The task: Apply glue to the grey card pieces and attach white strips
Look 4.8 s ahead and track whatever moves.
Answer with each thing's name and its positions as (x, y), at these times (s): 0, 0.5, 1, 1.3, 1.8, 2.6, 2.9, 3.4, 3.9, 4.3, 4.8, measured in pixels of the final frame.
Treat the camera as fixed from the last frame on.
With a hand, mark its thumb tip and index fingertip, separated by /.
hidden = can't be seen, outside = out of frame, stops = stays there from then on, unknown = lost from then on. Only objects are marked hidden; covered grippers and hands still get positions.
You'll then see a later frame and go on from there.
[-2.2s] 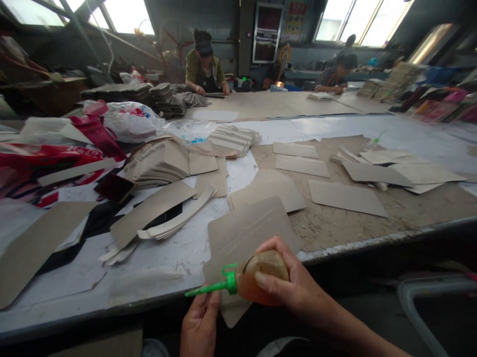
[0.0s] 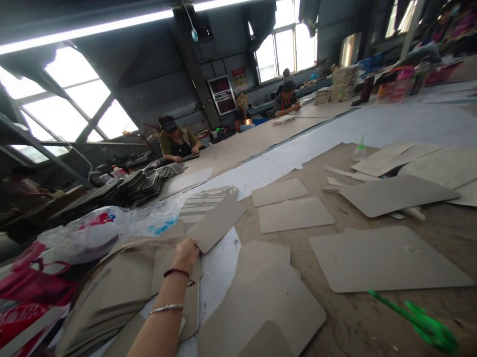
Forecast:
grey card piece: (268, 340) (268, 340) (268, 340) outside outside outside stops

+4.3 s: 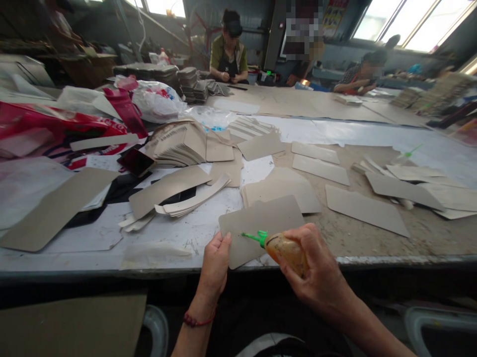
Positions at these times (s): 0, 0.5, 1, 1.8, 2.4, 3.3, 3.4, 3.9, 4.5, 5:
glue bottle with green nozzle: (286, 251) (285, 259) (349, 248) (336, 240) (342, 238) (342, 240) (342, 240) (314, 243) (287, 242) (309, 237)
grey card piece: (260, 228) (262, 228) (255, 238) (253, 238) (253, 237) (256, 238) (256, 238) (262, 237) (257, 242) (257, 244)
left hand: (237, 232)/(237, 227) (237, 232)/(236, 226) (230, 239)/(228, 233) (225, 240)/(224, 232) (225, 239)/(223, 231) (230, 240)/(224, 232) (229, 239)/(224, 231) (236, 237)/(234, 229) (231, 244)/(230, 232) (230, 246)/(226, 235)
right hand: (285, 253)/(285, 241) (286, 261)/(286, 248) (342, 247)/(350, 236) (332, 241)/(337, 230) (336, 240)/(340, 228) (336, 241)/(342, 230) (336, 240)/(341, 229) (313, 244)/(317, 230) (286, 246)/(288, 232) (307, 238)/(310, 227)

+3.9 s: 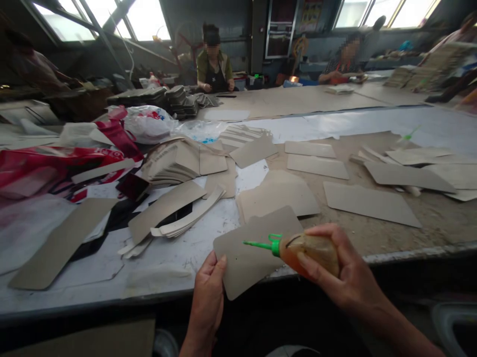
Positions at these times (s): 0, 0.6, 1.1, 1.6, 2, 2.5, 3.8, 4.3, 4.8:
glue bottle with green nozzle: (307, 254) (280, 256) (303, 247) (271, 265) (269, 262) (279, 257) (332, 233) (304, 246) (285, 260)
grey card piece: (257, 250) (253, 256) (254, 257) (253, 256) (252, 257) (252, 258) (257, 259) (255, 258) (228, 256)
left hand: (231, 253)/(231, 243) (226, 261)/(227, 247) (226, 263)/(225, 250) (225, 259)/(226, 250) (223, 260)/(225, 249) (223, 261)/(225, 249) (225, 260)/(222, 252) (225, 261)/(222, 252) (193, 263)/(194, 252)
right hand: (306, 255)/(310, 239) (280, 259)/(279, 245) (302, 248)/(304, 236) (272, 270)/(270, 253) (270, 265)/(266, 251) (280, 260)/(276, 247) (329, 233)/(333, 224) (302, 248)/(302, 236) (277, 253)/(283, 243)

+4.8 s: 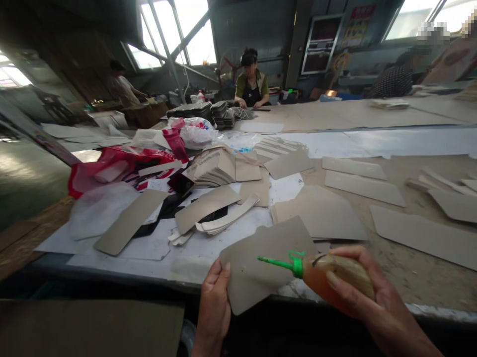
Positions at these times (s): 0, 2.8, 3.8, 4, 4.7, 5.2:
glue bottle with green nozzle: (335, 279) hidden (469, 288) (468, 287) outside (394, 307)
grey card piece: (266, 263) (226, 238) stops
grey card piece: hidden (315, 215) (290, 221) (289, 222) (321, 247) (317, 272)

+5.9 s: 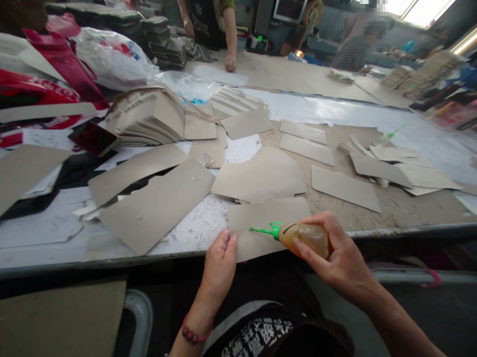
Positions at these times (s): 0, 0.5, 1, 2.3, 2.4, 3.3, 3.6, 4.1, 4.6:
glue bottle with green nozzle: (303, 239) (302, 242) (338, 232) (344, 236) (344, 236) (282, 244) (269, 248) (271, 246) (287, 238)
grey card piece: (268, 227) (268, 227) (262, 227) (240, 234) (240, 234) (253, 237) (258, 241) (258, 244) (256, 245)
left hand: (240, 235)/(242, 239) (241, 235)/(243, 235) (240, 235)/(240, 233) (231, 243)/(223, 241) (232, 243)/(223, 240) (234, 248)/(235, 247) (229, 250)/(231, 255) (227, 250)/(225, 266) (227, 250)/(226, 267)
right hand: (297, 241)/(303, 229) (296, 245)/(299, 231) (332, 227)/(339, 219) (339, 237)/(343, 228) (338, 236)/(342, 227) (280, 248)/(284, 232) (267, 251)/(268, 236) (269, 250)/(268, 235) (284, 244)/(284, 228)

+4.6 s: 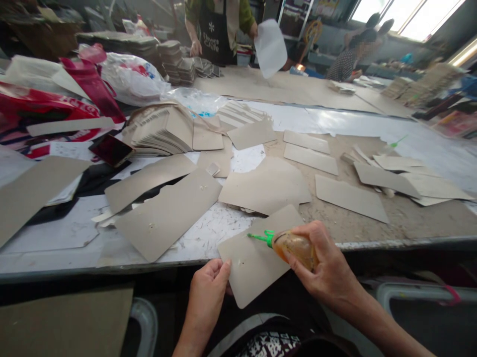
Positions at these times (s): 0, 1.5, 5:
glue bottle with green nozzle: (294, 248) (328, 238) hidden
grey card piece: (261, 254) (261, 264) (266, 154)
left hand: (235, 258)/(233, 276) (230, 264)/(226, 270) (249, 196)/(243, 177)
right hand: (291, 254)/(291, 238) (324, 240)/(328, 230) unknown

